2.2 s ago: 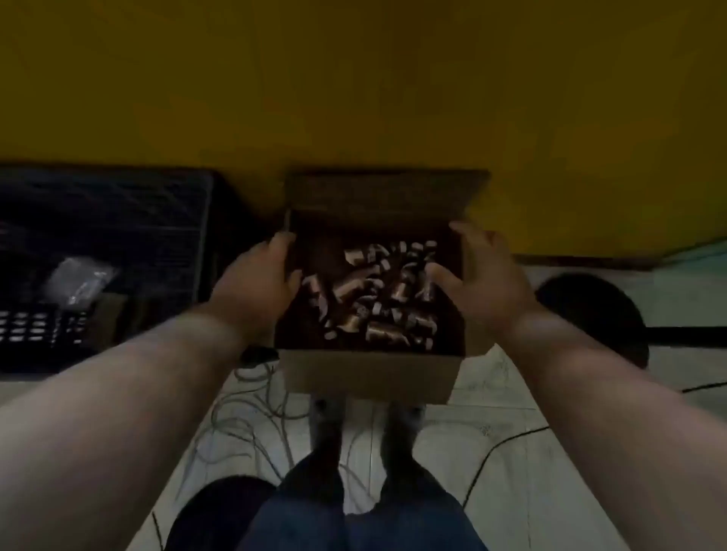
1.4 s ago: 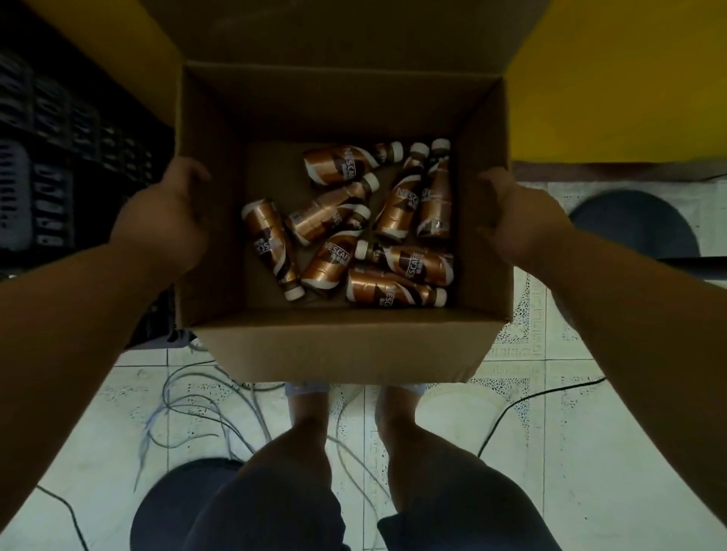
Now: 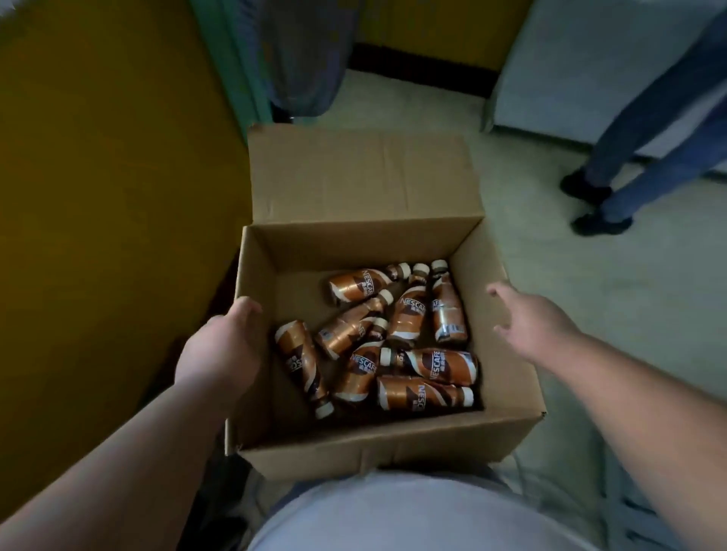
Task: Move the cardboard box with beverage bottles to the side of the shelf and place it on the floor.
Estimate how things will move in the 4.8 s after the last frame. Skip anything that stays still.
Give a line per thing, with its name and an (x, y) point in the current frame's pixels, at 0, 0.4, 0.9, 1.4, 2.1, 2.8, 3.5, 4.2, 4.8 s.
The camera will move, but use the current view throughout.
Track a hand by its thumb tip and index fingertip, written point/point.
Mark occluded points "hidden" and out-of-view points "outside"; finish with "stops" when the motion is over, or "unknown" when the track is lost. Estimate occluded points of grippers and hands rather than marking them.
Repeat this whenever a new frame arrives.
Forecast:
open cardboard box: (375, 329) (590, 255) outside outside outside outside outside outside outside
left hand: (236, 346)/(256, 300) (454, 208)/(478, 188) (663, 117)/(694, 109) outside outside outside outside outside outside
right hand: (498, 327)/(488, 290) (698, 328)/(702, 289) outside outside outside outside outside outside outside

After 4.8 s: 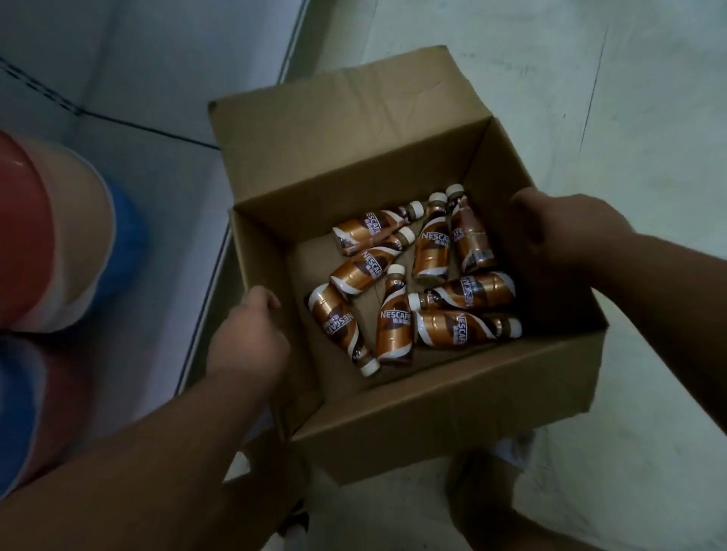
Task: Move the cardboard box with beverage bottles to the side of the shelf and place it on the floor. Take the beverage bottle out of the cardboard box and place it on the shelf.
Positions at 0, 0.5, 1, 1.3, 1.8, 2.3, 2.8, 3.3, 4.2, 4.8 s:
open cardboard box: (403, 278) (378, 306) (363, 305) stops
brown Nescafe bottle: (340, 326) (340, 326) (335, 318) (335, 323) (339, 326) (167, 352) hidden hidden outside outside
brown Nescafe bottle: (462, 328) (462, 328) (455, 329) (444, 337) (394, 290) (296, 300) hidden hidden hidden hidden
left hand: (271, 323)/(274, 298) (288, 329)/(284, 312) (344, 351)/(366, 331) (356, 351)/(376, 331) (356, 316)/(353, 284) (152, 345)/(139, 340) unknown
right hand: (527, 245)/(516, 195) (482, 282)/(488, 250) (406, 336)/(405, 318) (425, 344)/(423, 327) (371, 297)/(387, 272) (261, 358)/(315, 325) unknown

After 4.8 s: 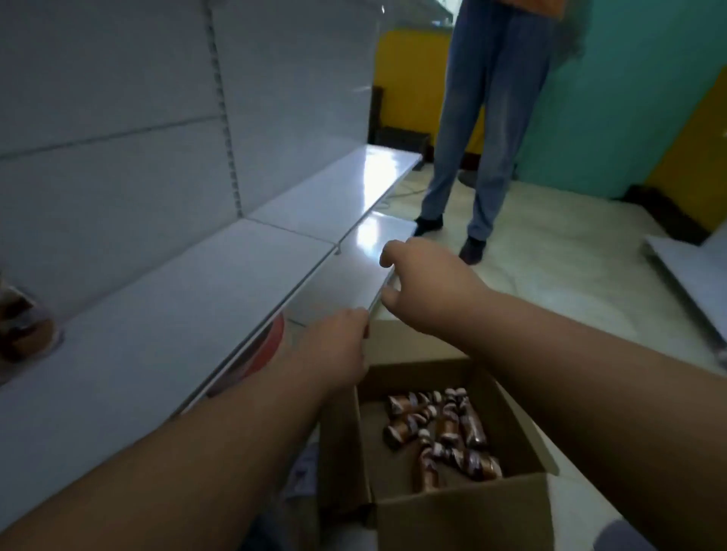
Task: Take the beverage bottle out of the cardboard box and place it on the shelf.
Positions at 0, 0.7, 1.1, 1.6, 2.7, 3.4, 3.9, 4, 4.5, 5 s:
brown Nescafe bottle: (407, 427) (407, 427) (409, 430) (394, 442) (390, 268) (1, 247) outside outside (33, 218) (33, 218)
brown Nescafe bottle: (426, 466) (426, 466) (419, 474) (402, 494) (438, 286) (75, 241) (69, 256) (66, 252) (65, 238) (65, 238)
left hand: (368, 353)/(368, 336) (410, 425)/(408, 400) (412, 438)/(409, 417) (410, 432)/(391, 420) (398, 261)/(391, 236) (34, 229)/(42, 199) (29, 232)/(37, 218) (29, 233)/(35, 212) (240, 254)/(248, 227) (425, 384)/(425, 373)
right hand: (383, 283)/(381, 259) (422, 419)/(420, 409) (419, 434)/(422, 428) (410, 462)/(412, 467) (429, 269)/(433, 254) (95, 215)/(88, 201) (68, 226)/(57, 204) (72, 224)/(59, 192) (273, 218)/(271, 187) (447, 365)/(449, 354)

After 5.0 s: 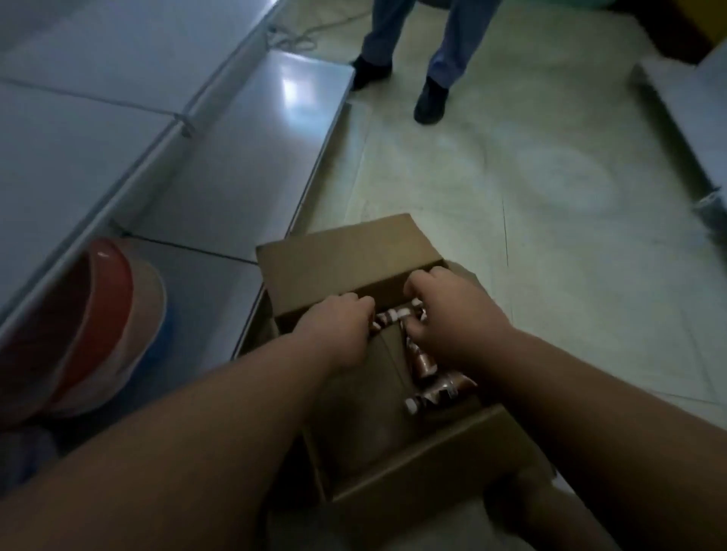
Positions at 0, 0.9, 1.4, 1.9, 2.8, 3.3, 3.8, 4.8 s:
brown Nescafe bottle: (386, 318) (376, 338) (332, 317) outside outside hidden hidden hidden
brown Nescafe bottle: (419, 352) (416, 364) (406, 296) outside outside hidden hidden hidden
brown Nescafe bottle: (443, 392) (443, 392) (443, 392) (443, 392) (443, 392) (443, 392) (443, 392) (423, 393)
brown Nescafe bottle: (432, 327) (432, 327) (432, 327) (432, 327) (432, 327) (432, 327) (432, 327) (406, 335)
left hand: (373, 337)/(372, 323) (382, 351)/(376, 327) (330, 304)/(342, 280) outside outside outside (385, 294)/(382, 269) (413, 400)/(403, 382)
right hand: (403, 315)/(404, 299) (386, 330)/(392, 311) (410, 281)/(411, 261) outside outside unknown

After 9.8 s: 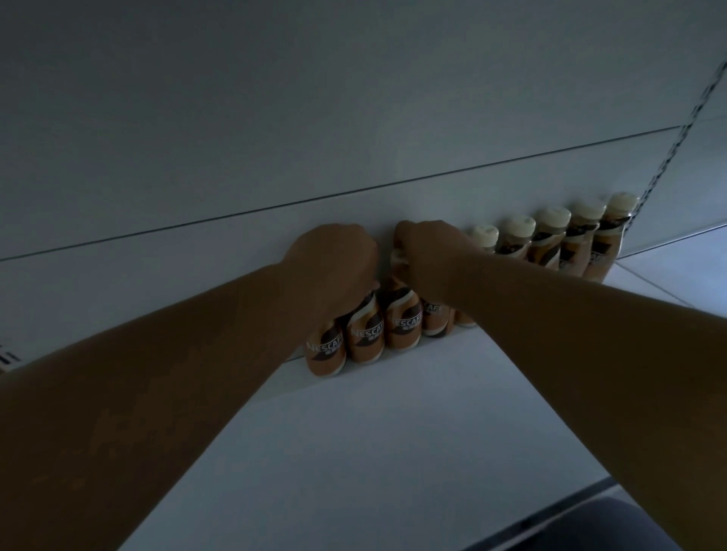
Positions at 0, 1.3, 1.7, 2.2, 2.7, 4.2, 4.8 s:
brown Nescafe bottle: (363, 324) (370, 337) (370, 337) (370, 337) (370, 337) hidden hidden
brown Nescafe bottle: (402, 312) (409, 326) stops
brown Nescafe bottle: (436, 311) (436, 311) (427, 301) (431, 305) (435, 307) (451, 311) (451, 311)
brown Nescafe bottle: (476, 273) (480, 290) (482, 283) (482, 286) (482, 288) (485, 293) (485, 293)
brown Nescafe bottle: (512, 250) (512, 250) (512, 250) (512, 250) (512, 250) (512, 250) (551, 276)
brown Nescafe bottle: (546, 244) (546, 244) (546, 244) (546, 244) (546, 244) (554, 263) (553, 268)
left hand: (379, 272)/(359, 260) (420, 255)/(417, 234) (449, 245)/(452, 236) (463, 250)/(449, 234) (470, 258)/(452, 242) (524, 228)/(526, 203) (554, 233)/(537, 219)
right hand: (392, 258)/(399, 244) (479, 253)/(473, 238) (492, 251)/(475, 221) (481, 241)/(476, 227) (480, 244)/(473, 230) (564, 229)/(543, 200) (560, 227)/(547, 206)

